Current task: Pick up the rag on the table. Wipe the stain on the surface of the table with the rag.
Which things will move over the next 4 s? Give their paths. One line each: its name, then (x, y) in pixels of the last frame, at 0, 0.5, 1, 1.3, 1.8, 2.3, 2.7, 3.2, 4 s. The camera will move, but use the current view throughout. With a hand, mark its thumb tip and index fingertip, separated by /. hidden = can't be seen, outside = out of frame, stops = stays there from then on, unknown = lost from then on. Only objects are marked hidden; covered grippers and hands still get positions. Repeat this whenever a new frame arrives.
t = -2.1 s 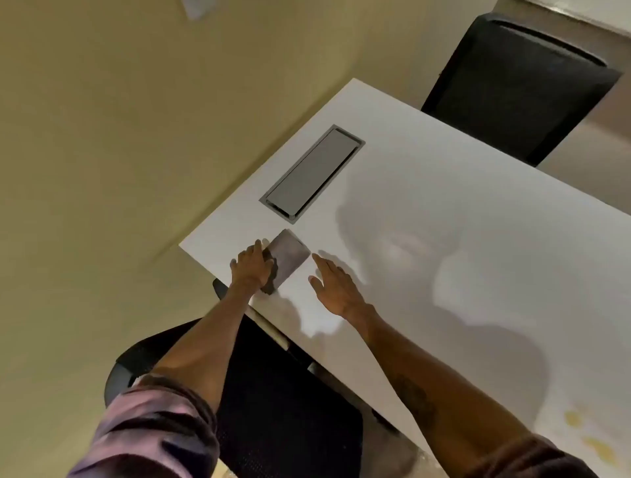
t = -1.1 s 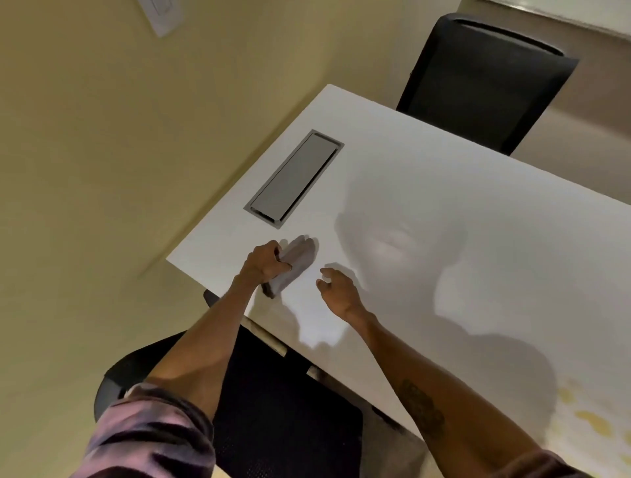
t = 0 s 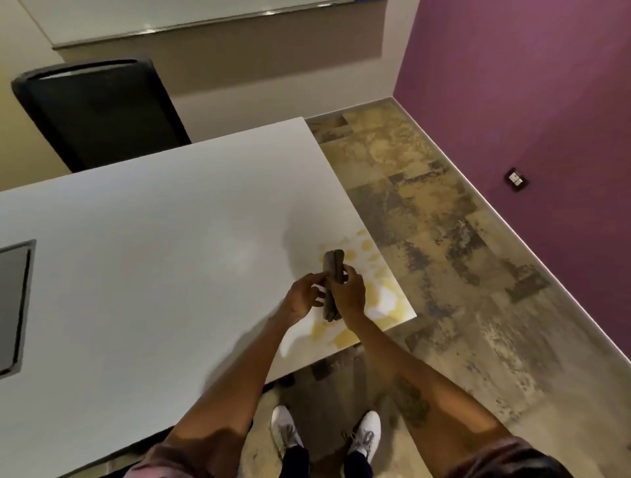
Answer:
folded gray rag: (333, 283) (416, 282) (400, 292) (399, 296) (399, 300) (398, 303) (397, 303) (398, 304) (381, 269)
left hand: (316, 290)/(329, 282) (338, 292)/(342, 282) (282, 301)/(270, 287) (283, 299)/(270, 284) (286, 289)/(274, 274) stops
right hand: (328, 276)/(339, 267) (412, 288)/(418, 294) (388, 297)/(403, 288) (385, 293)/(401, 286) (385, 295)/(393, 292) (380, 297)/(404, 277) (381, 297)/(401, 280) (382, 297)/(400, 280) (372, 259)/(380, 249)

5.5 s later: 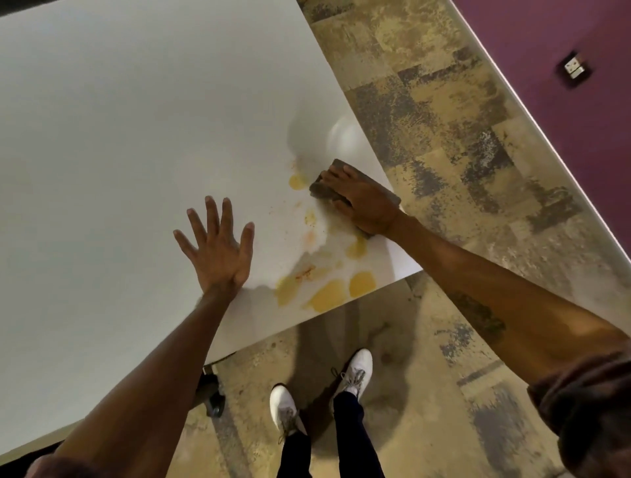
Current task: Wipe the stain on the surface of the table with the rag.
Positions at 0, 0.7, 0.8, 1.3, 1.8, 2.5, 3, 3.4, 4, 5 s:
folded gray rag: (355, 197) (360, 262) (356, 258) (344, 226) (326, 166) (303, 156) (316, 212) (327, 256) (318, 271) (282, 154)
left hand: (247, 228)/(223, 203) (241, 236)/(221, 208) (243, 236)/(222, 208) (245, 238)/(221, 209) (245, 236)/(221, 209) (248, 237)/(224, 212) (246, 240)/(224, 209) (238, 253)/(226, 220) (230, 252)/(212, 224) (220, 250)/(210, 226)
right hand: (336, 199)/(326, 175) (341, 248)/(339, 227) (340, 244)/(351, 222) (328, 209)/(342, 190) (309, 150)/(318, 132) (284, 155)/(276, 133) (297, 215)/(284, 192) (306, 258)/(293, 239) (298, 255)/(312, 233) (260, 142)/(259, 131)

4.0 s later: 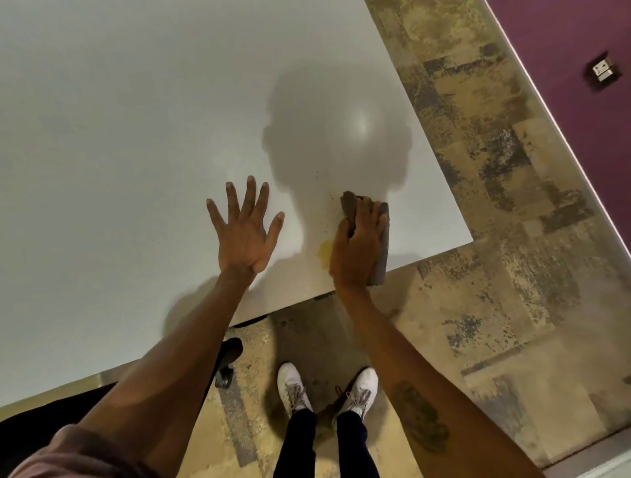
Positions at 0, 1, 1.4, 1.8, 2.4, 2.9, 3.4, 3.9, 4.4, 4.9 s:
folded gray rag: (366, 239) (336, 121) (331, 136) (328, 194) (334, 257) (333, 286) (336, 292) (345, 285) (404, 264) (488, 248)
left hand: (278, 214)/(260, 186) (267, 213)/(258, 187) (267, 211)/(256, 184) (265, 213)/(256, 185) (272, 216)/(259, 187) (274, 220)/(259, 191) (273, 217)/(260, 190) (277, 215)/(262, 189) (272, 219)/(258, 195) (285, 223)/(254, 201)
right hand: (348, 221)/(362, 202) (317, 107)/(314, 95) (310, 131)/(300, 117) (306, 190)/(295, 171) (313, 255)/(300, 236) (319, 300)/(299, 275) (325, 318)/(302, 304) (342, 309)/(317, 305) (392, 286)/(374, 280) (466, 266)/(449, 256)

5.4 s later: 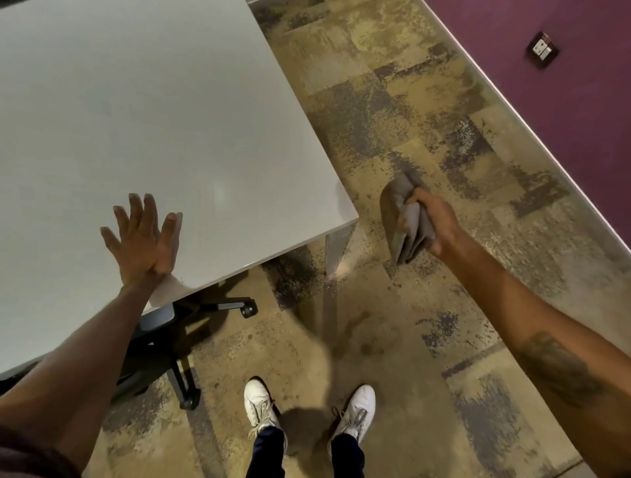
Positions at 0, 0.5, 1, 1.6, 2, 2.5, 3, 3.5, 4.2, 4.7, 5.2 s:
folded gray rag: (405, 219) (388, 199) (360, 179) (321, 124) (300, 88) (321, 74) (305, 72) (316, 92) (363, 186) (324, 225) (280, 268)
right hand: (408, 200)/(401, 185) (373, 178)/(372, 180) (365, 160)/(359, 160) (325, 105)/(327, 94) (309, 66)/(301, 66) (325, 58)/(313, 59) (314, 63)/(298, 67) (324, 83)/(307, 82) (371, 176)/(352, 178) unknown

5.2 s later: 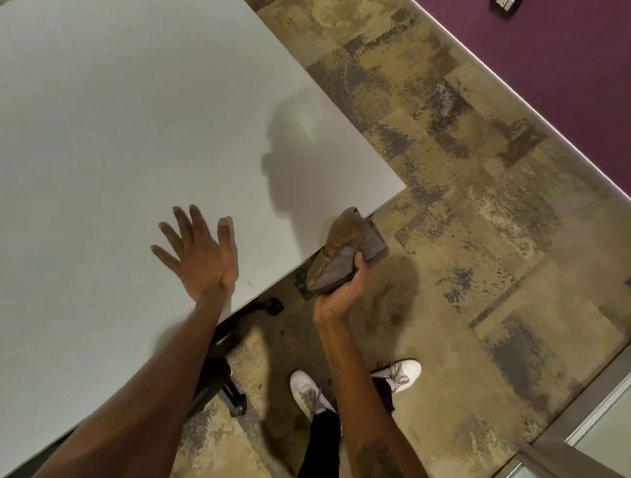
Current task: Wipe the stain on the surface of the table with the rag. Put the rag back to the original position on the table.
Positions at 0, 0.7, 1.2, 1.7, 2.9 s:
folded gray rag: (344, 250) (271, 154) (226, 221) (230, 290) outside
left hand: (220, 220)/(189, 210) (164, 269)/(145, 250) (148, 286)/(129, 268) (137, 295)/(135, 288) outside
right hand: (352, 260)/(357, 245) (270, 141)/(268, 138) (221, 214)/(217, 213) (221, 282)/(216, 278) outside

